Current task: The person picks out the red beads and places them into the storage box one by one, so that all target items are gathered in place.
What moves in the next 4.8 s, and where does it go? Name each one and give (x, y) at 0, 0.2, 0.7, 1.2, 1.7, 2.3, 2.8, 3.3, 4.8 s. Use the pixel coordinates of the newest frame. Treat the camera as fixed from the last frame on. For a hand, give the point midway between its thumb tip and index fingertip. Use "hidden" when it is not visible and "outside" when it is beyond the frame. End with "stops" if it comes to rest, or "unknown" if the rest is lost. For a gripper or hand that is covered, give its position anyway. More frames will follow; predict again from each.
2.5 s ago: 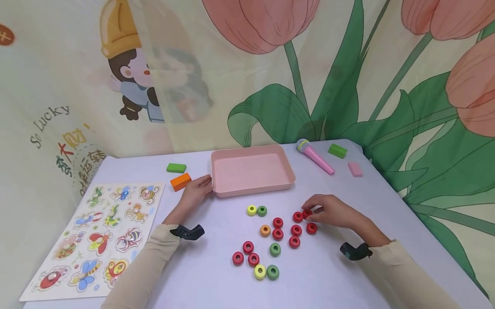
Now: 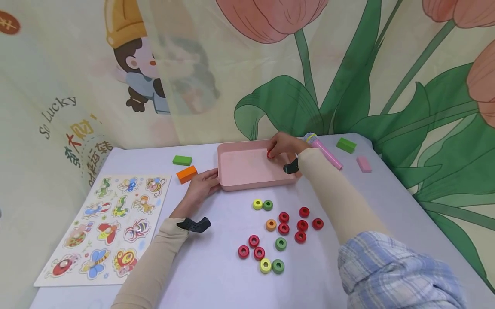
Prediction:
red bead: (318, 224) (318, 224) (318, 224) (318, 224) (318, 224) (318, 222) (319, 219) (310, 190) (280, 163)
right hand: (268, 155) (266, 156) (266, 155) (281, 157) (307, 191) (315, 223) (316, 221) (309, 192) (279, 163)

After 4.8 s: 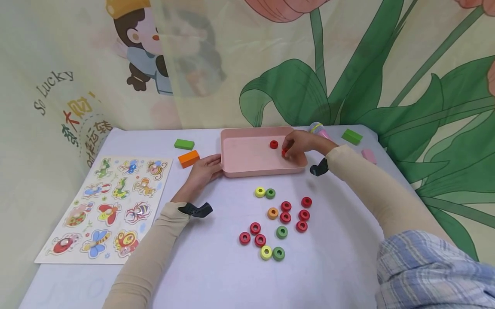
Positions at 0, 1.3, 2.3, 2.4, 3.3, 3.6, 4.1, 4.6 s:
red bead: (306, 202) (306, 202) (306, 195) (305, 188) (271, 146) (264, 148) (262, 153) (264, 154)
right hand: (283, 153) (299, 180) (302, 197) (301, 190) (269, 147) (261, 150) (260, 155) (261, 150)

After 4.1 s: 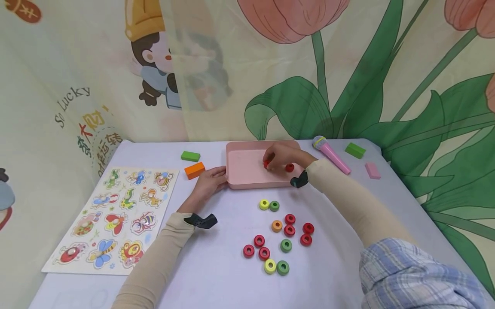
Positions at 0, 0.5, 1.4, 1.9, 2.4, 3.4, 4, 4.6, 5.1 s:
red bead: (309, 228) (309, 228) (309, 228) (308, 227) (307, 213) (270, 153) (265, 157) stops
right hand: (265, 166) (265, 161) (300, 210) (305, 229) (304, 215) (268, 152) (262, 156) (260, 156) (270, 157)

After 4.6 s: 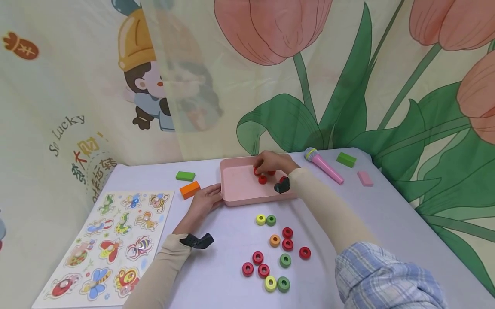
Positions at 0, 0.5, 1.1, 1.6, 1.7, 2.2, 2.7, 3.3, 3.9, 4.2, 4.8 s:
red bead: (305, 253) (305, 253) (305, 253) (304, 251) (304, 250) (302, 235) (289, 190) (271, 178) (272, 182) stops
right hand: (253, 170) (263, 170) (291, 219) (298, 251) (299, 253) (300, 237) (286, 190) (269, 178) (269, 183) (268, 181) (288, 201)

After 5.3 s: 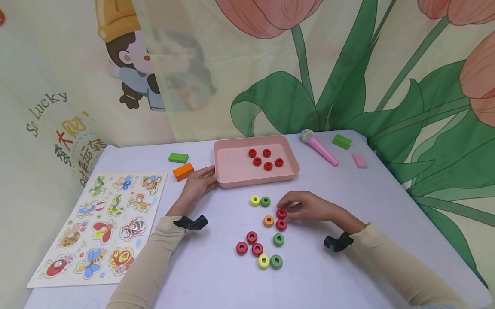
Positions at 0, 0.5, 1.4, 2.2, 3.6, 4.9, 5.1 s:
red bead: (282, 213) (281, 203) (242, 151) (236, 155) stops
red bead: (281, 225) (281, 225) (281, 225) (281, 225) (281, 225) (268, 173) (256, 163)
right hand: (279, 214) (277, 203) (239, 152) (233, 155) (275, 208) (265, 175) (253, 164)

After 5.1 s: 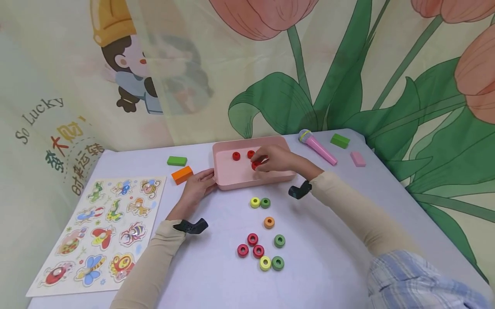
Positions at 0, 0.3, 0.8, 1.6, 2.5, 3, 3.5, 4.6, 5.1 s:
red bead: (255, 166) (243, 161) (241, 164) (242, 164) (242, 164) (242, 164) (242, 164) hidden hidden
red bead: (252, 239) (252, 239) (252, 239) (252, 239) (252, 239) (251, 237) (248, 208) (236, 174) (233, 167)
right hand: (253, 167) (240, 162) (237, 165) (242, 166) (247, 241) (246, 244) (244, 213) (231, 175) (229, 167)

